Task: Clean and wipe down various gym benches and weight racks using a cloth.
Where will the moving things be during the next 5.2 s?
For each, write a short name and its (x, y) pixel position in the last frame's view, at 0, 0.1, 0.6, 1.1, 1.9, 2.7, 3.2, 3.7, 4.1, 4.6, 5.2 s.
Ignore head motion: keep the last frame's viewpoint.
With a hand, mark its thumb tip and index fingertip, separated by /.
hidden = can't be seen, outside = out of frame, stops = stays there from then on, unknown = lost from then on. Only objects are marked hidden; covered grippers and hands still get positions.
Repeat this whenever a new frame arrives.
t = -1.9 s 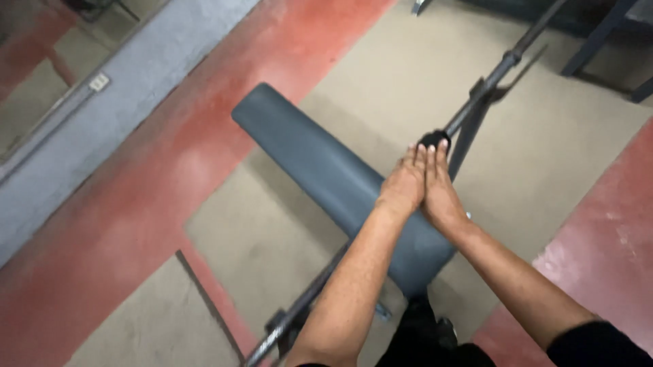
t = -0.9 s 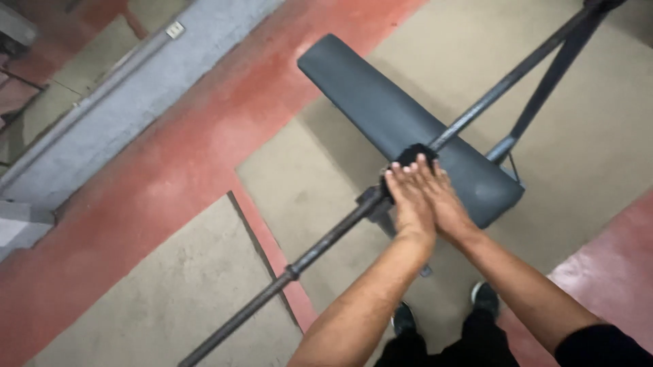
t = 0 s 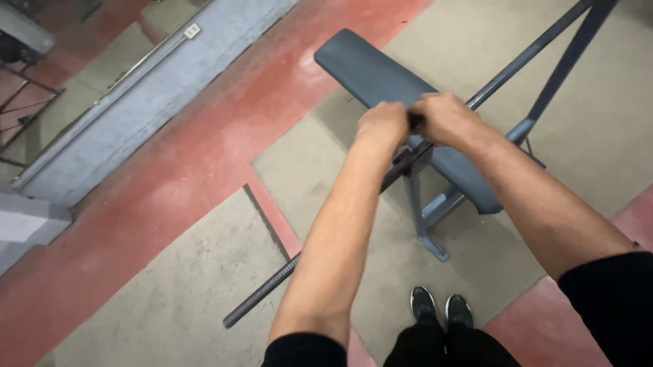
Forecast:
black and beige cleaning cloth: (414, 122) (395, 135) (385, 195) (503, 180) (439, 171) (424, 193) (433, 153) (436, 137) (422, 122) (414, 73) (420, 147)
left hand: (398, 127)/(399, 121) (382, 136)/(384, 136) (368, 218)/(371, 192) (485, 206)/(506, 181) (429, 213)/(436, 192) (419, 222)/(427, 207) (420, 195)/(425, 170) (425, 180)/(427, 155) (432, 200)/(404, 131) (426, 129)/(398, 103) (422, 177)/(403, 155)
right hand: (417, 125)/(410, 117) (404, 133)/(397, 131) (390, 212)/(379, 194) (485, 195)/(511, 185) (419, 208)/(431, 182) (417, 209)/(422, 189) (423, 181)/(434, 156) (428, 165)/(431, 142) (421, 162)/(428, 112) (420, 110)/(414, 77) (424, 169)/(417, 152)

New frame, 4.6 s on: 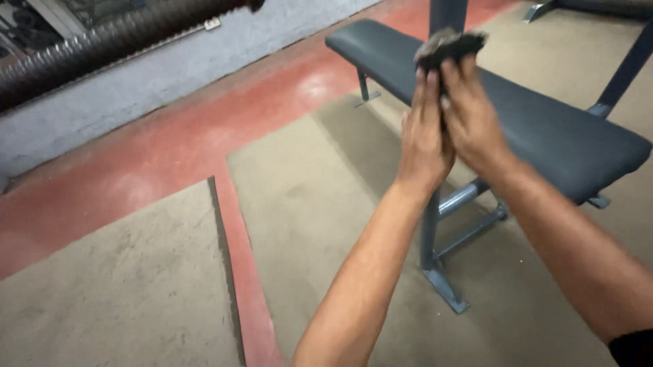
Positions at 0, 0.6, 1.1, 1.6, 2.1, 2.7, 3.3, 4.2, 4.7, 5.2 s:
black and beige cleaning cloth: (448, 53) (433, 155) (429, 223) (427, 226) (421, 218) (430, 196) (414, 208) (411, 216) (459, 300) outside
left hand: (450, 117)/(428, 75) (429, 190)/(414, 160) (423, 249)/(413, 223) (426, 246)/(406, 221) (421, 236)/(401, 212) (422, 214)/(410, 191) (416, 226)/(398, 204) (396, 219)/(401, 213) (453, 340)/(434, 277) outside/(443, 321)
right hand: (444, 102)/(446, 60) (433, 182)/(429, 159) (421, 242)/(416, 223) (425, 243)/(441, 219) (424, 231)/(435, 207) (432, 212)/(445, 188) (418, 223)/(429, 201) (420, 230)/(426, 204) (471, 343)/(473, 274) outside/(488, 349)

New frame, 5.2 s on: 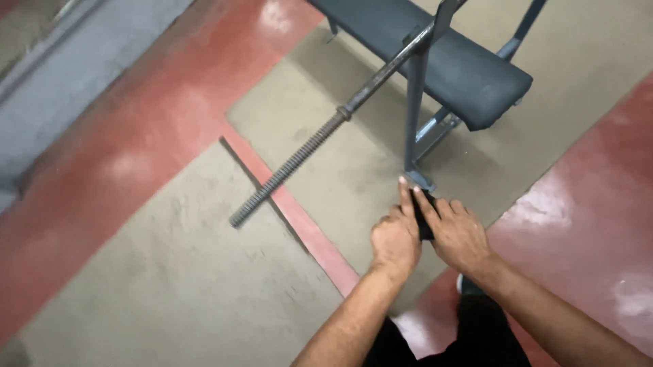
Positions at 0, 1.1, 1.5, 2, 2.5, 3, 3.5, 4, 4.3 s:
black and beige cleaning cloth: (422, 211) (380, 220) (316, 190) (237, 124) (217, 50) outside outside outside outside
left hand: (409, 228)/(396, 183) (359, 251)/(368, 211) (291, 223)/(303, 183) (218, 156)/(225, 118) (201, 84)/(201, 42) (229, 3)/outside outside outside outside
right hand: (433, 238)/(420, 192) (376, 261)/(379, 220) (308, 233)/(312, 194) (230, 163)/(235, 128) (217, 95)/(218, 57) (245, 19)/outside outside outside outside

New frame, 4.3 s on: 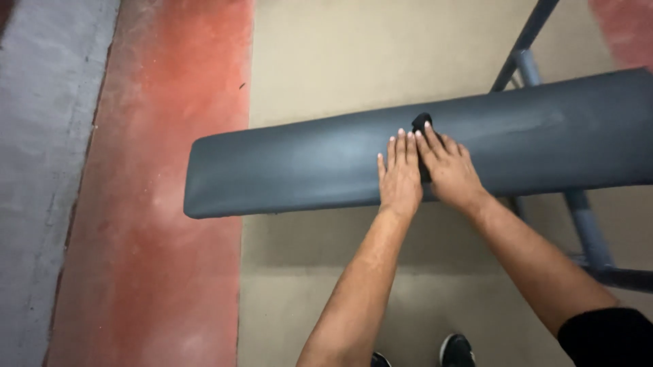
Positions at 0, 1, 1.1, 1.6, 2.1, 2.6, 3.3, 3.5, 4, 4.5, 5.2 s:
black and beige cleaning cloth: (421, 131) (415, 111) (416, 119) (416, 140) (389, 171) (468, 165) (440, 161) (368, 152) (377, 178) (286, 167) (327, 199)
left hand: (411, 170)/(409, 135) (398, 142)/(409, 114) (407, 163)/(408, 124) (431, 192)/(414, 144) (388, 221)/(375, 177) (469, 216)/(456, 164) (424, 189)/(424, 161) (359, 182)/(354, 155) (364, 208)/(362, 176) (286, 193)/(275, 165) (318, 227)/(316, 202)
right hand: (432, 175)/(419, 134) (407, 144)/(412, 100) (413, 141)/(413, 108) (418, 155)/(420, 131) (382, 183)/(386, 161) (459, 180)/(461, 155) (427, 167)/(439, 152) (356, 164)/(361, 145) (364, 207)/(374, 181) (281, 190)/(282, 166) (312, 220)/(319, 194)

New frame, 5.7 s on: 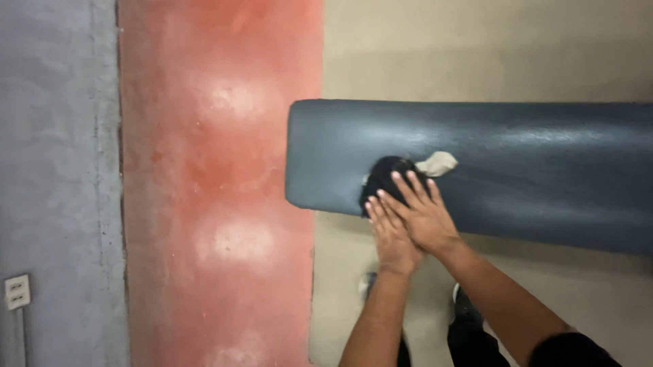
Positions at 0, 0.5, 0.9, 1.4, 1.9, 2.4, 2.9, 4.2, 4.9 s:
black and beige cleaning cloth: (394, 183) (332, 156) (319, 104) (416, 100) (285, 102) (407, 152) (542, 119) outside outside
left hand: (426, 227)/(379, 194) (357, 196)/(317, 171) (348, 137)/(303, 106) (399, 143)/(397, 104) (302, 136)/(279, 112) (407, 195)/(392, 161) (519, 180)/(525, 120) outside outside
right hand: (394, 214)/(381, 189) (328, 182)/(318, 162) (317, 127)/(309, 106) (397, 122)/(415, 95) (278, 142)/(277, 127) (397, 191)/(394, 162) (521, 153)/(534, 123) outside outside

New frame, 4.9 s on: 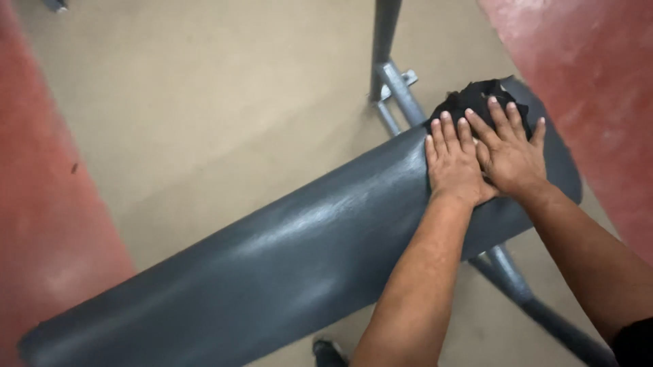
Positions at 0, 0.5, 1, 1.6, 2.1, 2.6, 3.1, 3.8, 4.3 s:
black and beige cleaning cloth: (477, 114) (513, 108) (516, 186) (407, 245) (393, 303) outside outside outside outside
left hand: (503, 190)/(460, 117) (518, 177)/(495, 116) (486, 237)/(502, 191) (383, 295)/(385, 254) (374, 365)/(373, 316) outside outside outside outside
right hand: (475, 149)/(469, 119) (498, 143)/(501, 110) (498, 208)/(523, 184) (386, 265)/(401, 238) (389, 337)/(390, 306) outside outside outside outside

